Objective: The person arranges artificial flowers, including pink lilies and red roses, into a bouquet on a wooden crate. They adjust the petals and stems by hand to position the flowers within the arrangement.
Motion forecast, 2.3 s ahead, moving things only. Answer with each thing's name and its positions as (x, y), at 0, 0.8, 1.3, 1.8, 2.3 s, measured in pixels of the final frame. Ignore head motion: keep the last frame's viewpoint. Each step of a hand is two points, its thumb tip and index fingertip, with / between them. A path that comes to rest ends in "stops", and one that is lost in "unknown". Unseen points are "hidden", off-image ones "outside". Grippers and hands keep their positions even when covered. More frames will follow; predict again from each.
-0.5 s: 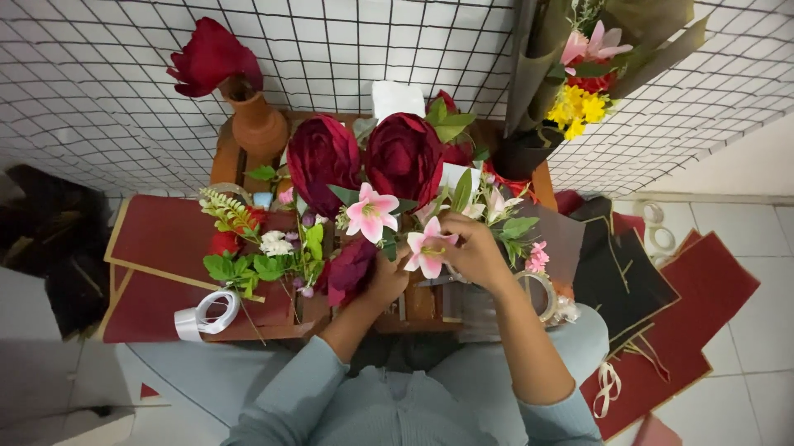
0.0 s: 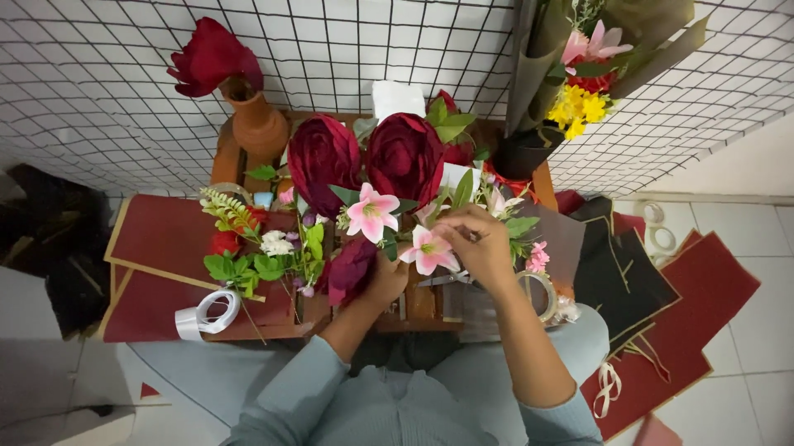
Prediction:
left hand: (410, 253)/(421, 248) (414, 247)/(402, 271) (415, 246)/(399, 272) (414, 248)/(421, 254) (412, 253)/(417, 245)
right hand: (438, 229)/(436, 225) (445, 233)/(442, 237) (447, 244)/(449, 237) (453, 237)/(451, 233) (448, 252)/(449, 240)

